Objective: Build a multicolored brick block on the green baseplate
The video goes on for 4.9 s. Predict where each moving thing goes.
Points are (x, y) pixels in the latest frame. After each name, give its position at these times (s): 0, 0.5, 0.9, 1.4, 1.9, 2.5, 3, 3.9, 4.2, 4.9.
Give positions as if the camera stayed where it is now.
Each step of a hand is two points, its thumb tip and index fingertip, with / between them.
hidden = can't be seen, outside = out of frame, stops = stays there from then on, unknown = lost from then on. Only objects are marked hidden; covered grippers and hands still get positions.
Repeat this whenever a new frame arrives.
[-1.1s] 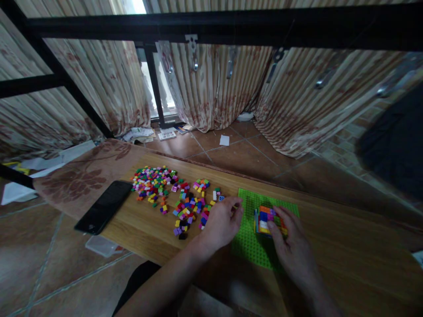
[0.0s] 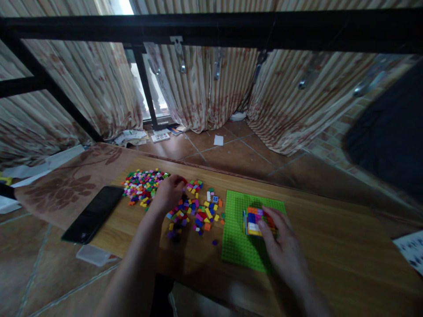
red square brick: (184, 183) (243, 202) (249, 210) (252, 214) (260, 219) (255, 227) stops
left hand: (185, 184)/(188, 184) (245, 201)/(244, 199) (251, 213)/(251, 202) (253, 221)/(257, 206) (259, 223)/(262, 210) (251, 226)/(250, 227) (252, 225)/(252, 225) (260, 227)/(253, 227) stops
right hand: (262, 222)/(261, 209) (294, 213)/(283, 207) (282, 216)/(277, 209) (275, 220)/(271, 212) (263, 226)/(259, 217) (253, 234)/(253, 224) (254, 235)/(254, 226) (254, 234)/(254, 227) (254, 233)/(253, 226) (254, 235)/(254, 223)

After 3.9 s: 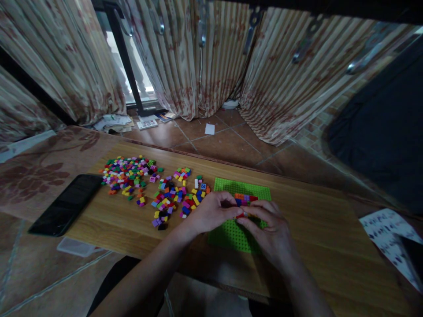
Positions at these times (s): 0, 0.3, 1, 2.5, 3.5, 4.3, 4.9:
left hand: (245, 212)/(238, 212) (244, 210)/(237, 211) (244, 209)/(238, 212) (191, 200)/(194, 202) (188, 197)/(194, 194) (181, 194)/(193, 196) (197, 186)/(202, 184)
right hand: (239, 218)/(239, 212) (239, 217)/(239, 211) (239, 220)/(240, 209) (215, 231)/(211, 233) (214, 230)/(210, 231) (203, 246)/(197, 247) (203, 244)/(197, 245)

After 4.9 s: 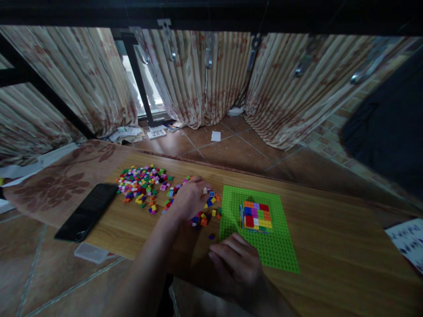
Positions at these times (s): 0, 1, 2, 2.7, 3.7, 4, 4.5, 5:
light blue square brick: (211, 194) (241, 204) (251, 211) (250, 212) stops
left hand: (206, 193)/(211, 192) (244, 202)/(249, 201) (243, 201)/(244, 208) (251, 209)/(248, 210) (251, 211)/(248, 212) (250, 209)/(246, 213) (243, 213)/(244, 213) (205, 191)/(208, 193)
right hand: (214, 253)/(208, 254) (274, 214)/(271, 210) (253, 214)/(248, 208) (255, 213)/(247, 210) (254, 212)/(248, 211) (262, 210)/(255, 205) (270, 209)/(261, 206) (265, 208)/(259, 203)

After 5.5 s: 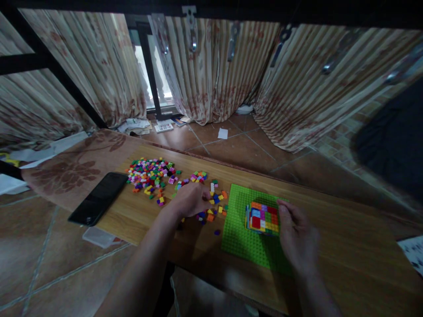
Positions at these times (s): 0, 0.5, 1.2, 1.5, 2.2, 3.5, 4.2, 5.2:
left hand: (208, 206)/(208, 205) (214, 197)/(215, 201) (192, 184)/(193, 188) (187, 187)/(193, 185) (187, 194)/(189, 189) (214, 188)/(212, 186) (207, 187)/(212, 185) (210, 207)/(212, 209)

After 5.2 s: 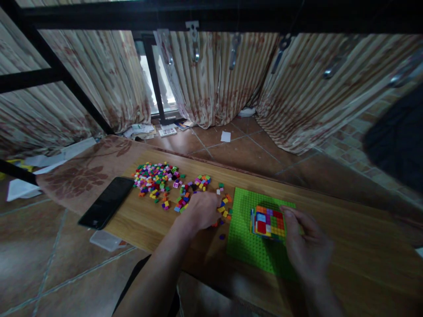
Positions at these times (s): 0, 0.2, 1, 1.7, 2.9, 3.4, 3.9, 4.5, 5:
long white brick: (217, 192) (217, 192) (217, 192) (217, 192) (217, 192) (217, 192) (232, 197) (256, 205) (266, 212)
left hand: (215, 211)/(217, 213) (216, 209)/(217, 213) (261, 207)/(265, 211) (261, 205)/(266, 209) (259, 205)/(261, 203) (214, 190)/(215, 192) (221, 192)/(218, 193) (255, 205)/(262, 200) (262, 201)/(266, 197)
right hand: (289, 213)/(281, 212) (289, 214)/(283, 213) (271, 209)/(265, 203) (270, 208)/(262, 206) (271, 211)/(264, 206) (288, 206)/(280, 208) (285, 207)/(278, 208) (282, 214)/(277, 206) (275, 214)/(269, 214)

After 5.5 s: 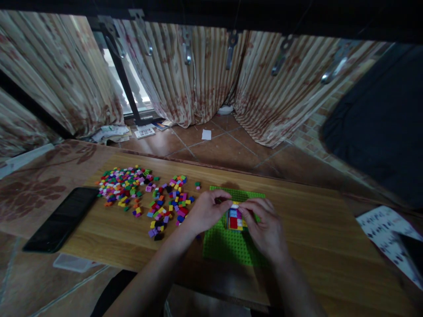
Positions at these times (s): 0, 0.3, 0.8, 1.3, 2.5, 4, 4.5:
left hand: (232, 203)/(235, 202) (234, 204)/(236, 208) (234, 203)/(234, 207) (236, 204)/(234, 206) (197, 194)/(201, 194) (197, 207)/(199, 208) (213, 201)/(215, 201)
right hand: (241, 208)/(238, 210) (242, 207)/(239, 209) (240, 205)/(239, 204) (238, 206)/(239, 204) (262, 198)/(259, 200) (256, 200)/(254, 202) (257, 198)/(252, 201)

